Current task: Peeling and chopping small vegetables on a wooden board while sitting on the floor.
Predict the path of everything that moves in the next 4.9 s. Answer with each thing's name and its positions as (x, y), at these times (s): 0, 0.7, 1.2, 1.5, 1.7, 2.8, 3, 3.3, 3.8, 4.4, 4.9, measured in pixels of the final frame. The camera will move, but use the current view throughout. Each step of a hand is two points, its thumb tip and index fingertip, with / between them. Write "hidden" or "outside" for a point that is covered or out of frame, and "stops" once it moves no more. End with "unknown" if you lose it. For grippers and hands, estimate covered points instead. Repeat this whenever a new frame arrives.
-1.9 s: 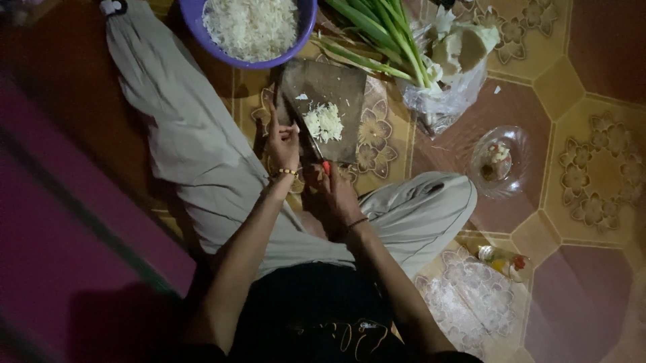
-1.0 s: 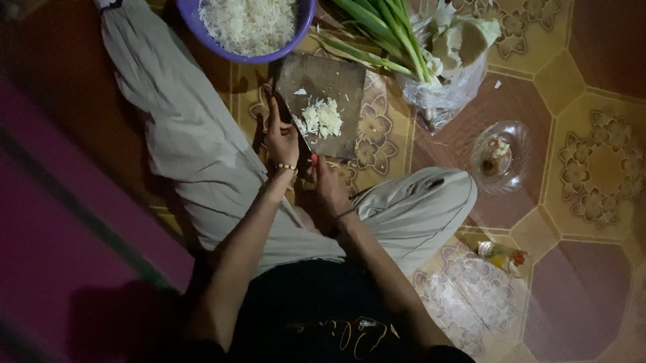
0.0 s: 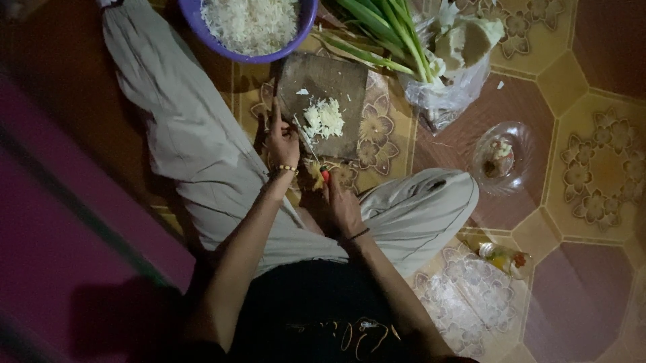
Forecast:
red-handled kitchen knife: (314, 156) (306, 144) (312, 155) (310, 154) (305, 147) (313, 152) (314, 152) (315, 152) (306, 141) (364, 129) (340, 128)
left hand: (289, 130)/(272, 101) (289, 128)/(271, 101) (290, 131)/(274, 104) (290, 132)/(273, 103) (290, 131)/(273, 103) (290, 129)/(274, 104) (291, 130)/(276, 105) (289, 129)/(275, 103) (288, 125)/(276, 102) (300, 101)/(301, 79) (312, 107)/(324, 87)
right hand: (331, 189)/(330, 173) (313, 177)/(317, 169) (314, 188)/(321, 178) (310, 188)/(316, 169) (311, 180)/(316, 172) (324, 185)/(328, 178) (325, 185)/(329, 172) (325, 184)/(330, 176) (311, 176)/(314, 160) (353, 159)/(360, 148) (343, 162)/(347, 157)

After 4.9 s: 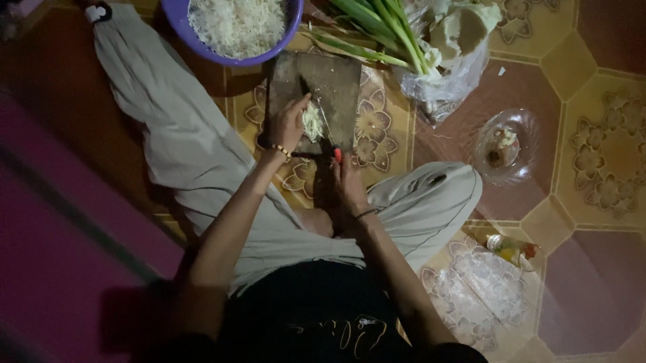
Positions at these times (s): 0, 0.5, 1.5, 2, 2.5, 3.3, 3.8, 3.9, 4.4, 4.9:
red-handled kitchen knife: (328, 132) (345, 98) (338, 98) stops
small pile of chopped cabbage: (313, 121) (315, 125) (305, 111) (322, 45) hidden hidden hidden hidden hidden hidden
left hand: (299, 112)/(310, 92) (296, 124)/(299, 102) (270, 136)/(292, 116) (281, 139)/(292, 123) (282, 145)/(298, 122) (287, 143)/(298, 122) (290, 133)/(289, 126) (278, 130)/(280, 119) (292, 140)/(295, 102) (271, 127)/(268, 100)
right hand: (334, 166)/(339, 160) (355, 127)/(359, 117) (308, 125)/(292, 112) (312, 42)/(312, 42) outside outside (238, 11)/outside (270, 56)/(263, 46) (316, 128)/(308, 108) (322, 137)/(315, 124)

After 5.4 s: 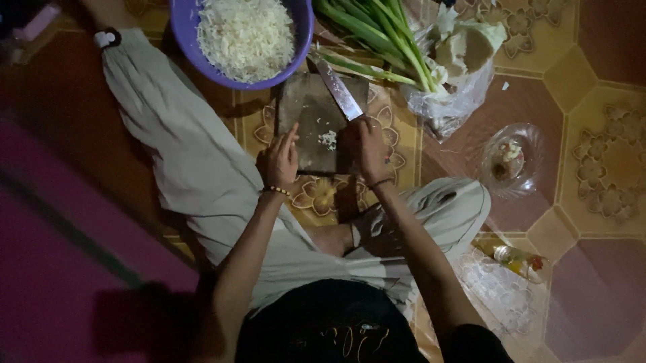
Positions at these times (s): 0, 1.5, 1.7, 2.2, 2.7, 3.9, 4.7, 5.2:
red-handled kitchen knife: (350, 109) (350, 153) (359, 133) (363, 137) (351, 148) (343, 145) (296, 37) (340, 77)
left hand: (290, 142)/(298, 121) (305, 131)/(310, 108) (304, 132)/(308, 112) (304, 138)/(306, 116) (320, 139)/(312, 114) (288, 138)/(287, 118) (317, 157)/(316, 150) (320, 156)/(330, 135)
right hand: (358, 139)/(355, 126) (346, 180)/(353, 165) (364, 157)/(370, 142) (384, 155)/(380, 138) (374, 169)/(367, 151) (362, 166)/(360, 149) (340, 75)/(317, 54) (369, 112)/(353, 89)

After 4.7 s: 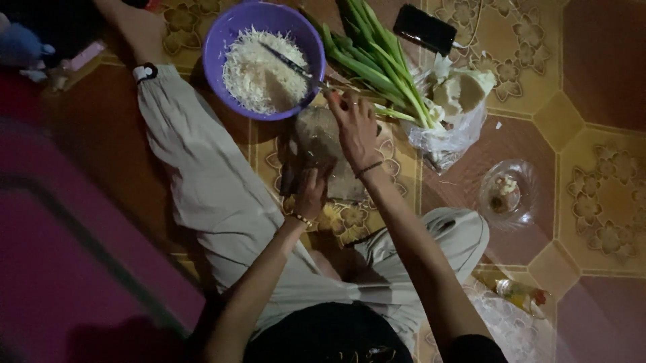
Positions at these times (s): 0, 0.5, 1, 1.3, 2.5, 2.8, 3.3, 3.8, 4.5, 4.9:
red-handled kitchen knife: (309, 77) (346, 111) (339, 89) (313, 101) (365, 138) (388, 173) (376, 171) (469, 152) (477, 129) (482, 121)
left hand: (323, 185)/(322, 178) (327, 182)/(336, 163) (322, 181)/(335, 166) (314, 180)/(324, 162) (314, 180)/(324, 162) (314, 178)/(313, 157) (308, 180)/(308, 157) (348, 165)/(357, 144) (441, 104)/(446, 84) (442, 97)/(452, 73)
right hand: (346, 109)/(327, 91) (372, 143)/(358, 122) (355, 132)/(356, 102) (328, 126)/(331, 109) (390, 174)/(372, 154) (391, 206)/(396, 186) (382, 203)/(384, 192) (454, 178)/(460, 176) (474, 148)/(486, 152) (485, 136)/(494, 146)

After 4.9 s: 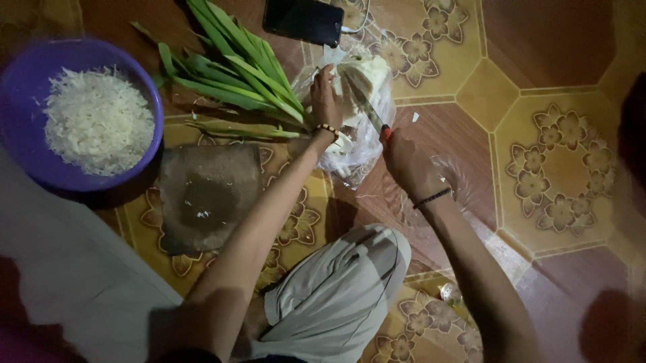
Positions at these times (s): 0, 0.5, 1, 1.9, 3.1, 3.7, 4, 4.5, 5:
red-handled kitchen knife: (376, 119) (367, 120) (364, 116) (364, 116) (368, 137) (378, 139) (390, 167) (416, 156) (365, 143)
partly cut cabbage head: (361, 85) (363, 80) (362, 79) (364, 79) (362, 100) (364, 107) (346, 105) (354, 103) (344, 96)
left hand: (335, 93)/(333, 63) (337, 105)/(336, 61) (329, 105)/(334, 62) (331, 103)/(333, 58) (340, 125)/(392, 86) (358, 126)/(383, 95) (356, 114)/(360, 69) (350, 94)/(369, 73) (332, 92)/(339, 66)
right hand: (383, 137)/(397, 144) (373, 140)/(381, 146) (371, 137)/(378, 143) (371, 140)/(379, 150) (382, 156)/(379, 148) (420, 165)/(402, 146) (412, 191)/(412, 180) (416, 184)/(412, 179) (363, 173)/(363, 170)

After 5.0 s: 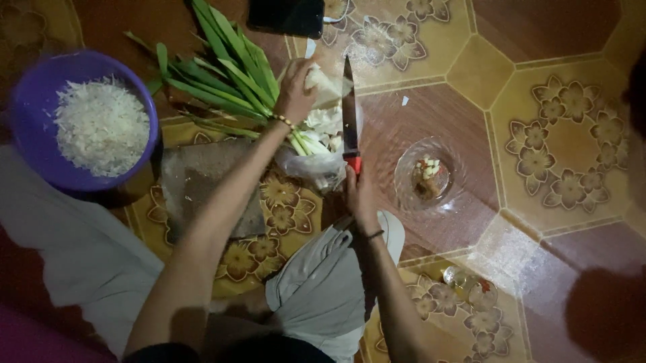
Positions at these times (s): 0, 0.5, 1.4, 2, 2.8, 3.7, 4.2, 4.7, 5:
red-handled kitchen knife: (350, 137) (384, 80) (359, 66) (344, 76) (303, 140) (302, 138) (294, 153) (312, 131) (330, 138)
partly cut cabbage head: (323, 91) (322, 99) (318, 97) (313, 101) (315, 119) (313, 116) (310, 116) (318, 131) (318, 131)
white cabbage wedge: hidden hidden hidden hidden (291, 100) (284, 103) (278, 102) (245, 109) (184, 155)
left hand: (313, 86)/(317, 59) (311, 104)/(299, 63) (307, 92)/(302, 64) (296, 92)/(300, 75) (295, 108)/(289, 84) (290, 111)/(280, 85) (284, 111)/(271, 89) (249, 114)/(227, 95) (179, 158)/(161, 143)
right hand: (350, 169)/(351, 165) (339, 120)/(360, 116) (333, 106)/(354, 90) (331, 110)/(338, 109) (297, 170)/(300, 168) (301, 164)/(309, 164) (293, 176)/(300, 176) (312, 165)/(319, 160) (329, 170)/(334, 165)

